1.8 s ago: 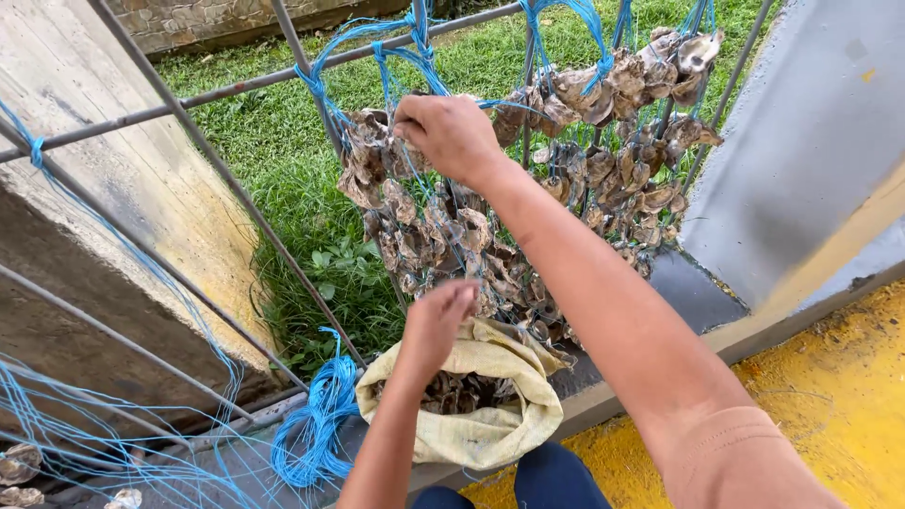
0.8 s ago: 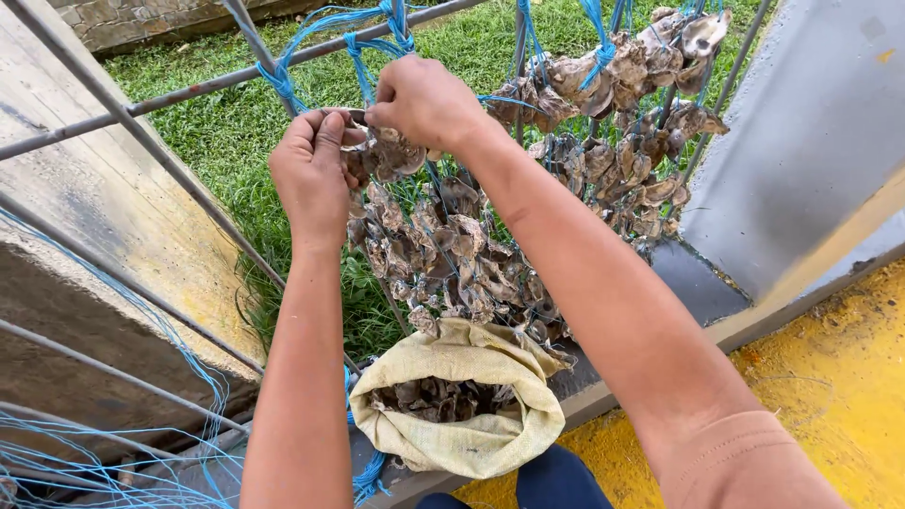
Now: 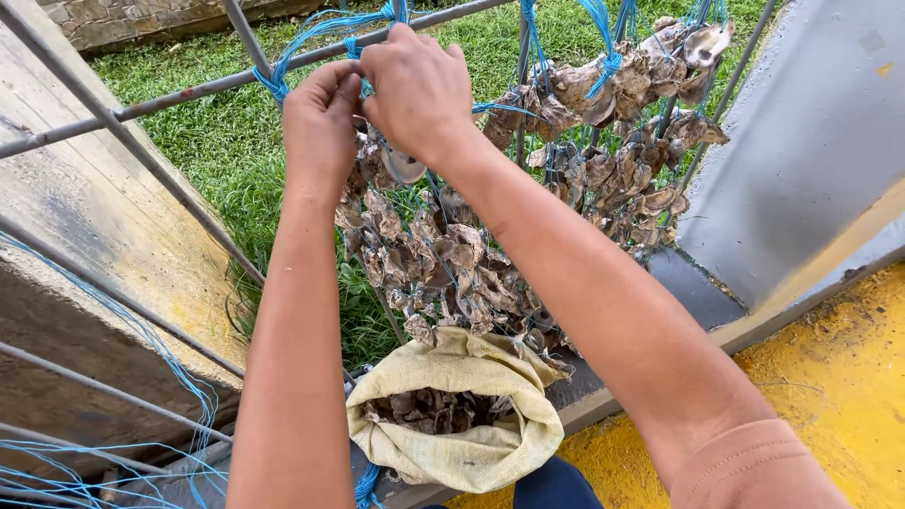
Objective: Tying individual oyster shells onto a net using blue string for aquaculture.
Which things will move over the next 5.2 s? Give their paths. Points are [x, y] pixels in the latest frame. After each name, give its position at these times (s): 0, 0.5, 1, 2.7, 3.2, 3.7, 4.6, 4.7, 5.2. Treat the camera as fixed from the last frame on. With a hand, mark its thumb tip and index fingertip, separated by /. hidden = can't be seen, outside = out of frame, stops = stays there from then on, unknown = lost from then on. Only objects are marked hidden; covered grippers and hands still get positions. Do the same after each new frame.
blue string strand: [363, 85] hidden hidden [347, 68] [351, 63] [455, 54] [464, 246] [459, 306] [421, 331]
gray-brown oyster shell: hidden hidden hidden [367, 100] [354, 103] [352, 114] [388, 124] [388, 124] [384, 131]
left hand: [357, 76]/[369, 67] [363, 89]/[371, 82] [355, 86]/[360, 90] [340, 82]/[347, 77] [337, 85]/[351, 73] [322, 90]/[332, 79] [370, 103]/[379, 101] [367, 112]/[376, 110] [360, 121]/[369, 112]
right hand: [368, 107]/[379, 90] [374, 81]/[379, 72] [380, 72]/[381, 72] [356, 40]/[358, 63] unknown

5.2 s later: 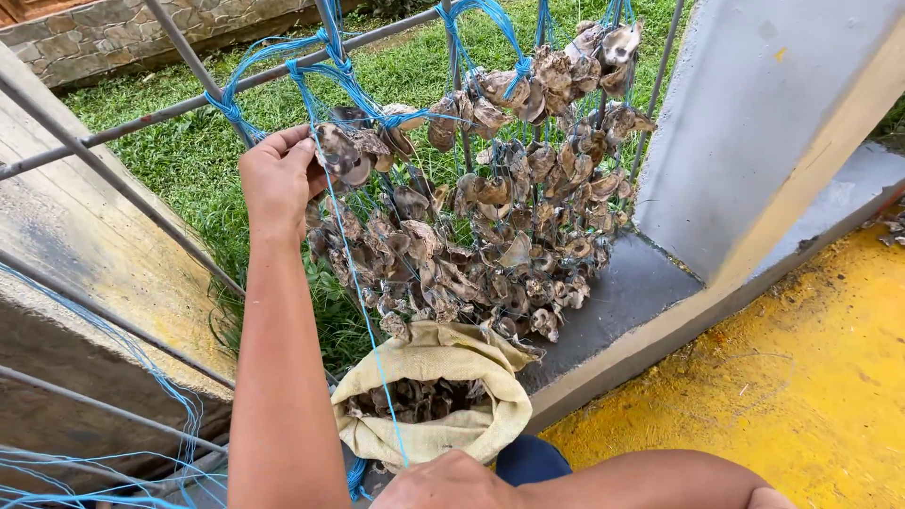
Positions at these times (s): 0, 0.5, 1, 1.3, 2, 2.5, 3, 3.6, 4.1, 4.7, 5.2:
blue string strand: [368, 322] [389, 337] [393, 339] [393, 343] [434, 324] [422, 399] [429, 353] [446, 316] [457, 320] [464, 323] [465, 300]
left hand: [307, 139]/[315, 131] [305, 146]/[311, 137] [308, 146]/[314, 140] [307, 146]/[313, 140] [359, 345]/[372, 324] [371, 466]/[380, 444] [438, 446]/[444, 441] [441, 392]/[442, 389] [455, 397]/[456, 381] [456, 408]/[456, 396] [442, 385]/[440, 366]
right hand: outside [444, 473]/[427, 482] [446, 471]/[432, 485] [445, 474]/[432, 486] [456, 379]/[445, 384] [457, 377]/[454, 371] [450, 442]/[435, 426] [482, 420]/[481, 411] [500, 439]/[491, 428] [500, 440]/[489, 428] [496, 393]/[495, 363]

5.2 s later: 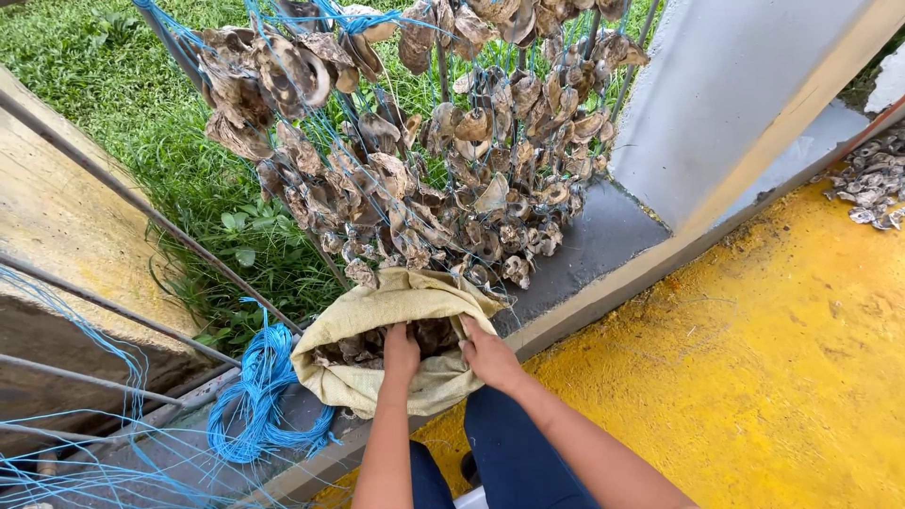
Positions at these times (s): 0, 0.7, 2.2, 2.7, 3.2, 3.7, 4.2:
blue string strand: [431, 247] [423, 255] [391, 286] [380, 278] [376, 277] [397, 291] [403, 334]
small whitish oyster shell: hidden hidden [391, 378] [408, 381] [407, 383] [430, 350] [383, 273]
left hand: [407, 335]/[405, 315] [416, 329]/[401, 322] [381, 397]/[348, 373] [419, 414]/[392, 393] [394, 403]/[390, 381] [421, 432]/[435, 437] [443, 463]/[453, 470]
right hand: [463, 343]/[462, 313] [456, 360]/[451, 347] [426, 394]/[418, 378] [416, 393]/[417, 379] [419, 391]/[421, 380] [442, 351]/[442, 337] [391, 271]/[387, 254]

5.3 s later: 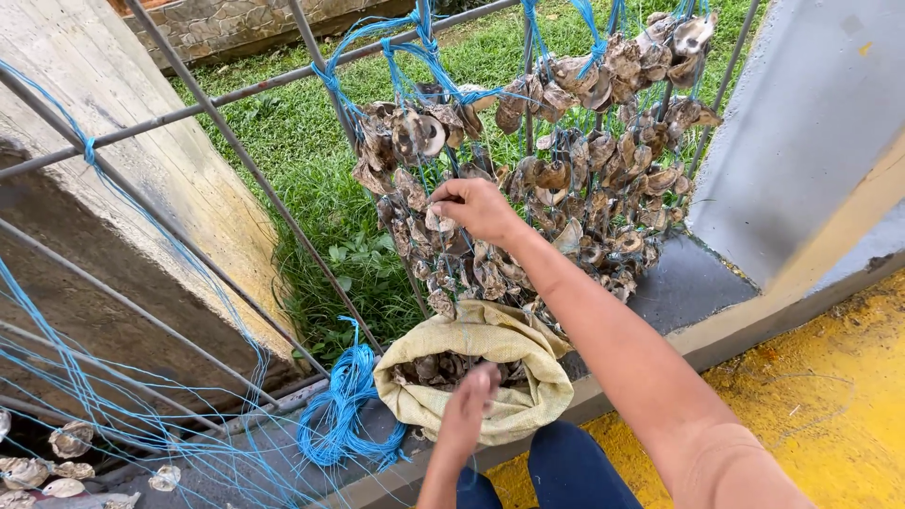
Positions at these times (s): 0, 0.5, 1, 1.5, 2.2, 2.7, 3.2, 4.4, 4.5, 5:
blue string strand: [452, 283] [426, 249] [399, 205] [426, 193] [425, 173] [420, 213] [501, 198] [488, 280] [486, 281] [494, 304]
small whitish oyster shell: [440, 218] [439, 221] [439, 221] hidden hidden [424, 196] [436, 195] [457, 213] [463, 214] [453, 220]
left hand: [482, 377]/[490, 364] [419, 244]/[416, 230] [421, 215]/[430, 217] [425, 179]/[426, 171] [422, 178]/[424, 177] [415, 180]/[414, 178] [420, 179]/[420, 176] [440, 195]/[445, 186] [440, 196]/[448, 185] [441, 203]/[426, 188]
right hand: [436, 208]/[434, 200] [431, 211]/[432, 206] [441, 212]/[440, 203] [435, 200]/[439, 192] [431, 174]/[435, 164] [442, 233]/[440, 225] [629, 202]/[610, 217] [565, 353]/[557, 359] [554, 359]/[547, 368] [523, 381]/[519, 387]

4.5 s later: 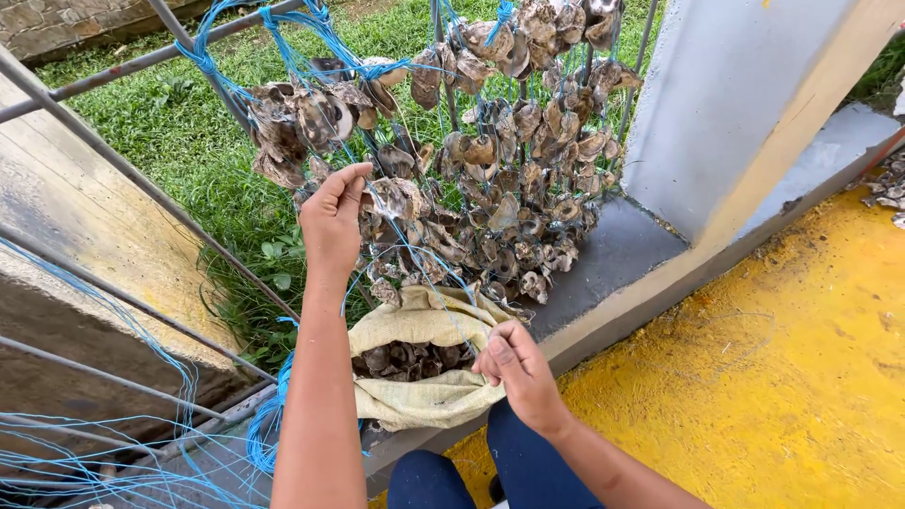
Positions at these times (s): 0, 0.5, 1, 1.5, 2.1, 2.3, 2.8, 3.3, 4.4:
blue string strand: [421, 269] [434, 290] [435, 305] [418, 358] [455, 353] [453, 353] [448, 309] stops
small whitish oyster shell: [382, 199] [360, 214] stops
left hand: [362, 180]/[370, 168] [365, 188]/[348, 173] [363, 203]/[356, 190] [372, 373]/[384, 366] [451, 432]/[447, 440] [450, 426]/[446, 432] [429, 388]/[427, 371] [433, 425]/[432, 416] [401, 374]/[399, 370]
right hand: [498, 342]/[492, 350] [470, 366]/[467, 373] [474, 360]/[473, 364] [459, 363]/[466, 358] [477, 418]/[477, 416] [468, 418]/[465, 410] [470, 396]/[474, 383] [476, 417]/[477, 410] [479, 423]/[479, 415]

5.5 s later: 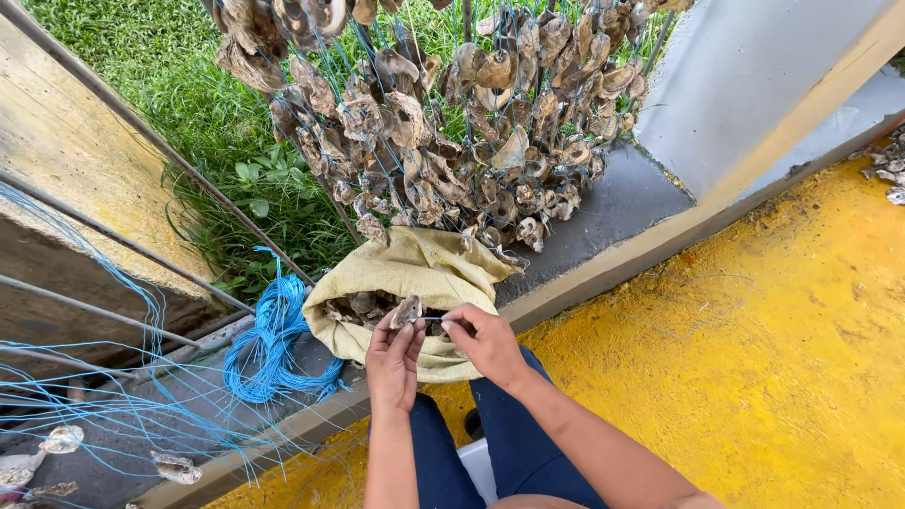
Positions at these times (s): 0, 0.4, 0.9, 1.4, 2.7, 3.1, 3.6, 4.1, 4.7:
blue string strand: [431, 320] [434, 310] [436, 315] [414, 246] [421, 356] [410, 352] [399, 325] [359, 290] [328, 289]
small pale oval oyster shell: [407, 312] [416, 314] [421, 318] [429, 325] [419, 309] [404, 302] [380, 247] [381, 237] [374, 236]
left hand: [407, 327]/[400, 311] [417, 328]/[408, 309] [420, 330]/[412, 311] [409, 328]/[400, 305] [430, 405]/[442, 415] [434, 411]/[446, 423] [438, 412]/[450, 423] [377, 263]/[372, 245] [364, 248]/[370, 242]
right hand: [446, 329]/[445, 323] [446, 318]/[447, 311] [443, 319]/[444, 313] [443, 314]/[439, 307] [419, 304]/[420, 294] [404, 307]/[404, 296] [383, 238]/[378, 202] [386, 232]/[384, 216] [386, 225]/[382, 199]

